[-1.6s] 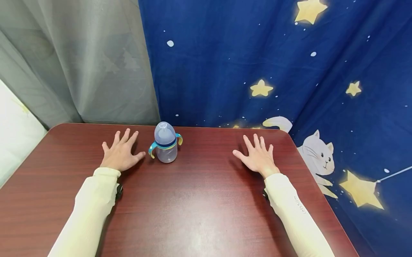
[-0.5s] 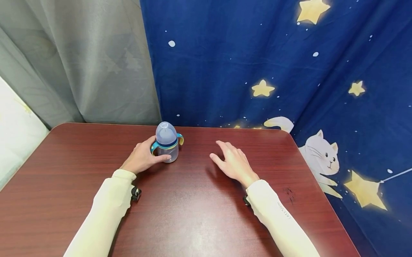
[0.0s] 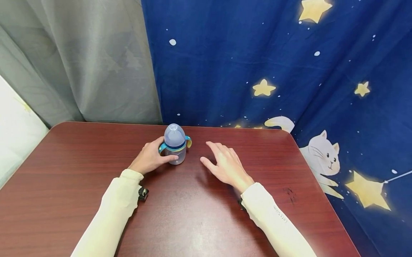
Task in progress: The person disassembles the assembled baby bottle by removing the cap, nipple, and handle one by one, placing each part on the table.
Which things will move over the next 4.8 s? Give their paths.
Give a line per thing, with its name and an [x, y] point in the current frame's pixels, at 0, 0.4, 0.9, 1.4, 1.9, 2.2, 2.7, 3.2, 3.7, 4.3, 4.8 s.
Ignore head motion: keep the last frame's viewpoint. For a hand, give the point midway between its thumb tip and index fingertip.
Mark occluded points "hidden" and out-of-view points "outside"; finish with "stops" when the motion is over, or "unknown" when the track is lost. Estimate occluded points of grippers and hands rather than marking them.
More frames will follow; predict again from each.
clear baby bottle body: [176, 155] [187, 162] [194, 168] [197, 171] [197, 170] [197, 169] [197, 168] [191, 161] [187, 154] stops
clear dome cap: [174, 135] [186, 142] [196, 148] [201, 151] [202, 151] [203, 150] [205, 148] [211, 144] [202, 158] [199, 177] [199, 181]
blue nipple collar with straw: [175, 146] [186, 153] hidden hidden hidden hidden [197, 156] [194, 148] [191, 140] stops
teal and yellow handle ring: [176, 148] [186, 155] [190, 160] [192, 162] [192, 162] [192, 161] [194, 160] [190, 155] [187, 149] stops
left hand: [171, 149] [182, 154] [190, 161] [195, 164] [196, 162] [196, 161] [196, 161] [190, 154] [186, 149] stops
right hand: [200, 151] [196, 150] [195, 149] [198, 151] [198, 151] [198, 151] [201, 148] [206, 145] [197, 159] [194, 178] [194, 181]

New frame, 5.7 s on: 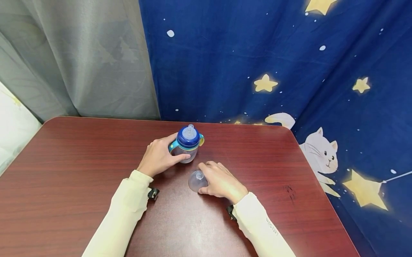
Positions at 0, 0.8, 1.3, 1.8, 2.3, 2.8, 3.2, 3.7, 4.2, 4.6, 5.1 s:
blue nipple collar with straw: [189, 136] [196, 137] [196, 137] [196, 141] [198, 138] stops
right hand: [194, 182] [192, 138] [191, 141] [191, 141] [191, 139] [189, 141] [190, 141] stops

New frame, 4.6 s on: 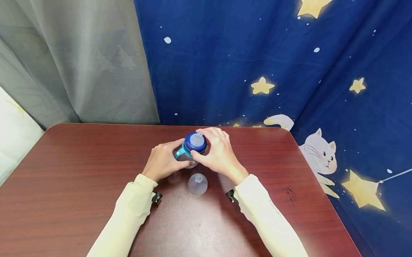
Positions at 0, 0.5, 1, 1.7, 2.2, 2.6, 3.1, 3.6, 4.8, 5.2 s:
blue nipple collar with straw: [196, 142] [197, 140] [199, 142] [199, 130] [204, 122] [210, 118] [216, 134] [216, 150] [222, 165] [222, 164]
teal and yellow handle ring: [184, 151] [182, 151] [185, 151] [189, 149] [191, 147] stops
right hand: [190, 142] [190, 141] [192, 143] [194, 130] [199, 121] [205, 117] [210, 133] [210, 151] [216, 167] [218, 164]

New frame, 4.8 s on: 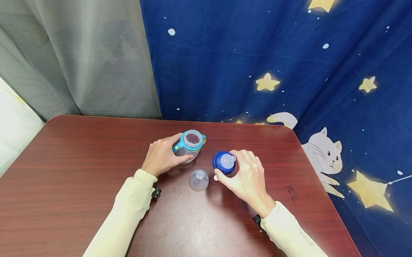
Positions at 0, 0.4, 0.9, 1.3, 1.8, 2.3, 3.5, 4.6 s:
blue nipple collar with straw: [225, 162] [225, 161] [229, 161] [230, 164] [233, 166] [234, 170] hidden hidden
right hand: [219, 164] [220, 161] [225, 161] [226, 164] [229, 167] [230, 171] [213, 152] [195, 147]

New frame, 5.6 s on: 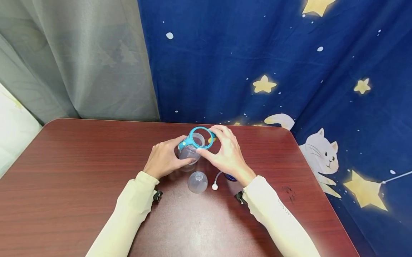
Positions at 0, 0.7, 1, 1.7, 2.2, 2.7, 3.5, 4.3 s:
clear baby bottle body: [191, 151] [189, 148] [189, 147] [186, 145] stops
teal and yellow handle ring: [201, 138] [215, 133] [219, 134] [220, 141] [212, 147] [211, 149] [210, 149] [196, 160]
left hand: [188, 150] [186, 149] [185, 148] [183, 146] [181, 145] [182, 146] [182, 146] [180, 143]
right hand: [198, 141] [212, 137] [216, 137] [217, 145] [211, 150] [210, 152] [209, 154] [189, 137]

